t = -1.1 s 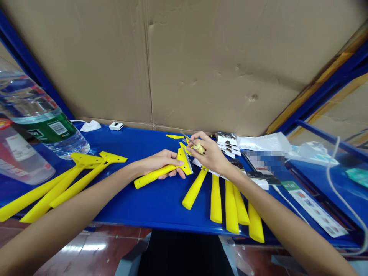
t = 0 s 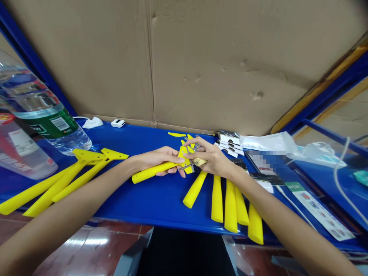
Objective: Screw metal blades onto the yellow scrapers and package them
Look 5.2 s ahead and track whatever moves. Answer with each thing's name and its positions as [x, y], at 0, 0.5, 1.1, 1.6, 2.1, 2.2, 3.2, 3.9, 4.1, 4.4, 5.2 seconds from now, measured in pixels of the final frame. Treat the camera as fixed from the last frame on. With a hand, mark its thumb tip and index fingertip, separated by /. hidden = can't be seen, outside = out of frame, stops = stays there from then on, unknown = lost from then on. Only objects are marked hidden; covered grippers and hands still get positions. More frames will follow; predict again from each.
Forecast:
yellow scraper with metal blade: [164, 166] [180, 154] [186, 150] [187, 148] [177, 164] [177, 165] [162, 145] [156, 140] [153, 137] [154, 136] [157, 139]
yellow and black screwdriver: [197, 162] [198, 161] [200, 156] [205, 154] [216, 140] [215, 140] [201, 145] [195, 151] [193, 152] [195, 152] [208, 137]
left hand: [186, 161]/[185, 168] [185, 163]/[190, 142] [176, 156]/[190, 156] [181, 156]/[189, 155] [191, 159]/[189, 152] [191, 159]/[190, 152] [171, 133]/[165, 127] [165, 127]/[160, 122] [161, 125]/[157, 119] [161, 125]/[157, 118] [164, 129]/[163, 122]
right hand: [197, 159]/[183, 159] [205, 153]/[188, 152] [205, 152]/[188, 147] [202, 150]/[193, 151] [198, 151]/[200, 151] [198, 154]/[200, 152] [192, 150]/[194, 149] [190, 161]/[190, 159] [189, 160]/[190, 160] [192, 161]/[190, 160] [200, 139]/[200, 141]

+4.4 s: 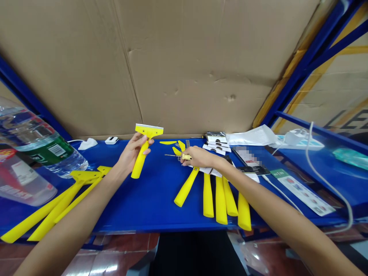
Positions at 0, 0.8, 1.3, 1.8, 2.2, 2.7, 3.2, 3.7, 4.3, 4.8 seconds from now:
yellow scraper with metal blade: [143, 149] [147, 150] [155, 156] [161, 160] [163, 159] [163, 159] [177, 217] outside outside outside
yellow and black screwdriver: [185, 157] [194, 141] [201, 110] [187, 116] [178, 132] [178, 134] [211, 164] outside outside [273, 247]
left hand: [148, 138]/[145, 132] [153, 141]/[150, 135] [161, 148]/[160, 142] [168, 151]/[167, 145] [169, 152]/[167, 145] [169, 146]/[164, 139] [179, 181]/[173, 173] outside/[195, 247] outside/[207, 266] outside/[213, 254]
right hand: [183, 165]/[182, 164] [186, 145]/[187, 146] [182, 111]/[184, 113] [173, 125]/[177, 124] [169, 144]/[174, 140] [170, 146]/[176, 140] [189, 185]/[197, 174] outside/[239, 267] outside outside/[254, 253]

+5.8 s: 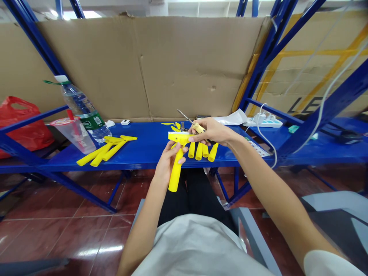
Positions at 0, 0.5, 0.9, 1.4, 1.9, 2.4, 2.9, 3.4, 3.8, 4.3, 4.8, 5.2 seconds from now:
yellow scraper with metal blade: [177, 159] [175, 159] [174, 157] [169, 142] [165, 124] [163, 128] stops
yellow and black screwdriver: [197, 127] [195, 127] [194, 125] [184, 118] [179, 106] [174, 113] [178, 107] stops
left hand: [182, 142]/[178, 137] [179, 141]/[175, 136] [177, 140]/[173, 137] [172, 127]/[168, 128] [169, 113]/[166, 112] [167, 118]/[166, 118] [166, 118]/[163, 119] stops
right hand: [188, 142]/[192, 135] [187, 142]/[195, 133] [184, 139]/[191, 132] [175, 125]/[178, 126] [173, 110]/[175, 113] [172, 117]/[172, 117] [176, 111]/[177, 107] [180, 106]/[180, 105] stops

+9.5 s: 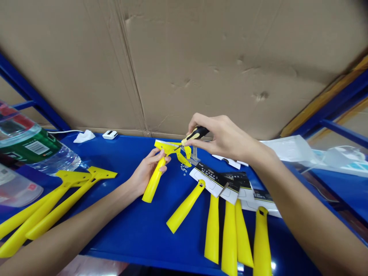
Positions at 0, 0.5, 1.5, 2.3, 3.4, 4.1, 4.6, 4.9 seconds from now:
yellow and black screwdriver: [188, 140] [188, 139] [189, 139] [189, 139] [189, 141] [204, 137] [199, 143] [200, 143]
right hand: [189, 142]/[191, 134] [190, 143]/[190, 133] [187, 142]/[188, 135] [191, 142]/[190, 130] [184, 145]/[193, 140] [199, 134]/[204, 126] [194, 142]/[198, 133] [196, 141]/[198, 132]

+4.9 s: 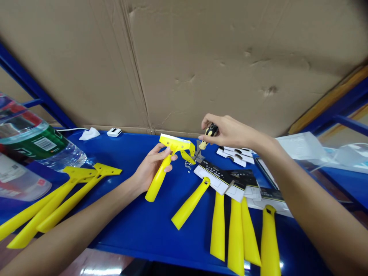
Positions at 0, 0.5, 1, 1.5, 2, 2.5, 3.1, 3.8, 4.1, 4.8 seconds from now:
yellow scraper with metal blade: [163, 166] [163, 167] [166, 170] [166, 172] [167, 173] stops
yellow and black screwdriver: [205, 140] [209, 126] [205, 126] [200, 130] [198, 134] [197, 135] stops
left hand: [172, 149]/[170, 144] [172, 147]/[172, 149] [175, 151]/[179, 152] [177, 153]/[182, 154] [179, 153]/[184, 154] [179, 153]/[183, 155] [180, 153]/[182, 156] [181, 153]/[185, 156] [180, 153]/[186, 155] [179, 153]/[183, 157]
right hand: [201, 139]/[203, 130] [208, 124]/[211, 114] [205, 124]/[210, 115] [199, 129]/[204, 123] [197, 133]/[200, 126] [197, 136]/[199, 128] [197, 135]/[199, 128] [196, 137]/[199, 130] stops

